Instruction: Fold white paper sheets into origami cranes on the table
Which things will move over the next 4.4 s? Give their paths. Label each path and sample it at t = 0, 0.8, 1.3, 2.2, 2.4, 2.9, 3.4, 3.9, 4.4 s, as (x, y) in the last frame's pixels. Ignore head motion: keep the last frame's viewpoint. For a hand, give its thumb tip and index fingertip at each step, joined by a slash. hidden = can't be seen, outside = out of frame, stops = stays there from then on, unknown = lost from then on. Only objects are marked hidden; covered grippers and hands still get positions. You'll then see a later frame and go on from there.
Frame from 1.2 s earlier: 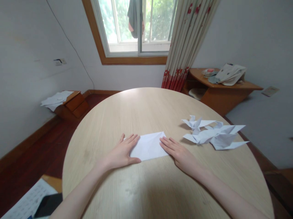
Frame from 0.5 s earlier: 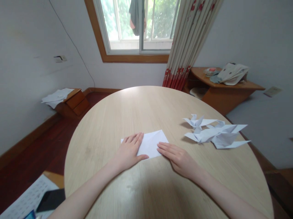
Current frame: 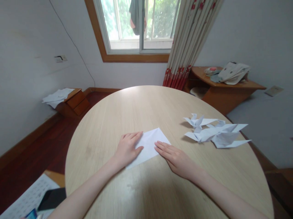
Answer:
white paper sheet: (146, 147) (147, 144) (150, 154) (153, 149) (152, 149) (151, 142) stops
left hand: (141, 146)/(143, 134) (143, 149)/(143, 139) (147, 150)/(148, 152) (147, 163)/(149, 145) (148, 167)/(149, 145) (144, 158)/(148, 144) (141, 146)/(142, 132) (138, 139)/(135, 125) (144, 146)/(147, 139)
right hand: (168, 155)/(153, 149) (170, 151)/(162, 140) (169, 160)/(158, 150) (171, 152)/(162, 151) (171, 153)/(161, 151) (169, 151)/(161, 151) (169, 144)/(168, 150) (169, 144)/(176, 127) (167, 151)/(156, 146)

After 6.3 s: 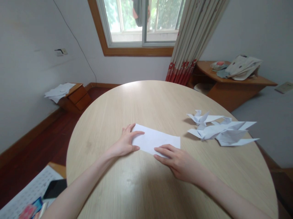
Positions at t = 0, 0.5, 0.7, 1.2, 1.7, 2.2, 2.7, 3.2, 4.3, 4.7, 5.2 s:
white paper sheet: (155, 142) (155, 142) (155, 142) (155, 141) (155, 141) (152, 138) (152, 138) (152, 139) (152, 139) (147, 137) (150, 128)
left hand: (138, 148)/(144, 134) (129, 142)/(137, 130) (128, 141)/(136, 130) (124, 140)/(136, 130) (126, 130)/(134, 123) (146, 141)/(149, 132) (145, 141)/(148, 131) (145, 141)/(148, 131) (136, 131)/(137, 126) (135, 127)/(132, 120) (137, 128)/(135, 126)
right hand: (170, 162)/(155, 157) (170, 162)/(154, 157) (170, 161)/(155, 157) (171, 162)/(154, 157) (168, 160)/(153, 157) (159, 159)/(149, 153) (160, 162)/(155, 161) (168, 164)/(162, 170) (162, 153)/(156, 150) (160, 148)/(151, 146) (165, 138)/(158, 129)

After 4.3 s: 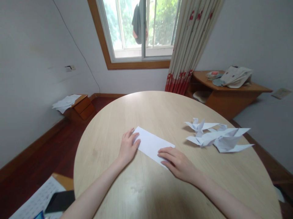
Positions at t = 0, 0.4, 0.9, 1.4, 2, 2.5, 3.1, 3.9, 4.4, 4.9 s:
white paper sheet: (153, 147) (149, 145) (151, 136) (156, 146) (160, 147) (162, 145) (161, 150) (159, 144) (156, 144) (157, 151)
left hand: (138, 140)/(139, 135) (137, 135)/(134, 129) (139, 137)/(137, 135) (140, 150)/(149, 147) (143, 152)/(152, 149) (143, 152)/(151, 147) (147, 156)/(152, 156) (137, 147)/(142, 146) (141, 149)/(138, 139) (153, 159)/(154, 149)
right hand: (163, 160)/(158, 157) (161, 156)/(153, 154) (166, 145)/(158, 137) (173, 147)/(170, 137) (175, 148)/(169, 147) (174, 150)/(167, 148) (175, 149)/(168, 146) (177, 143)/(173, 140) (178, 146)/(174, 148) (176, 153)/(167, 153)

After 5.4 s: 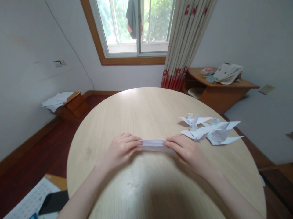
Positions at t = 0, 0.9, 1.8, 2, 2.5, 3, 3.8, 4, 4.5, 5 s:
white paper sheet: (152, 145) (156, 146) (157, 149) (156, 151) (156, 152) (155, 143) (153, 133) (153, 131) (153, 131) (154, 134)
left hand: (142, 148)/(144, 145) (137, 148)/(144, 141) (144, 139)/(144, 139) (143, 139)/(143, 141) (140, 151)/(141, 138) (136, 144)/(136, 131) (141, 138)/(139, 138) (143, 141)/(140, 144) (146, 142)/(145, 148) (148, 143)/(146, 151)
right hand: (174, 145)/(163, 145) (176, 147)/(165, 141) (168, 138)/(170, 135) (167, 144)/(168, 133) (173, 153)/(167, 132) (168, 142)/(171, 129) (163, 141)/(168, 137) (164, 140)/(171, 144) (163, 143)/(165, 146) (157, 146)/(160, 154)

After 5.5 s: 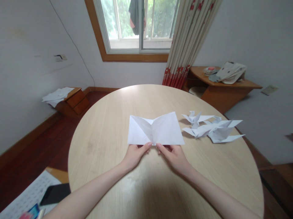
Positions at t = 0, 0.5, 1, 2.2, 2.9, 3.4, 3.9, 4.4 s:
white paper sheet: (154, 130) (155, 131) (156, 137) (154, 141) (158, 156) (159, 160) (157, 158) (158, 157)
left hand: (151, 142)/(148, 151) (153, 144)/(153, 142) (155, 152)/(155, 144) (146, 141)/(147, 141) (153, 160)/(157, 153) (157, 164)/(159, 155) (153, 153)/(154, 152) (155, 153)/(152, 147)
right hand: (157, 144)/(157, 150) (155, 146)/(158, 151) (155, 152)/(152, 144) (163, 142)/(160, 147) (165, 156)/(157, 155) (164, 161)/(156, 160) (162, 173)/(157, 151) (160, 161)/(158, 146)

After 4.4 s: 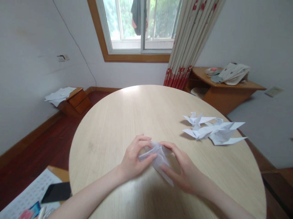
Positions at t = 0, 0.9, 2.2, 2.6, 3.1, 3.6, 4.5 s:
white paper sheet: (158, 158) (157, 155) (159, 155) (158, 159) (157, 145) (153, 145) (152, 147)
left hand: (155, 154)/(152, 148) (152, 149)/(151, 148) (153, 151)/(155, 149) (154, 149)/(144, 130) (150, 141)/(148, 144) (143, 138)/(145, 137) (156, 154)/(150, 137)
right hand: (160, 162)/(158, 147) (163, 150)/(159, 142) (167, 149)/(172, 139) (163, 148)/(163, 145) (165, 142)/(171, 136) (162, 141)/(160, 136) (156, 147)/(150, 136)

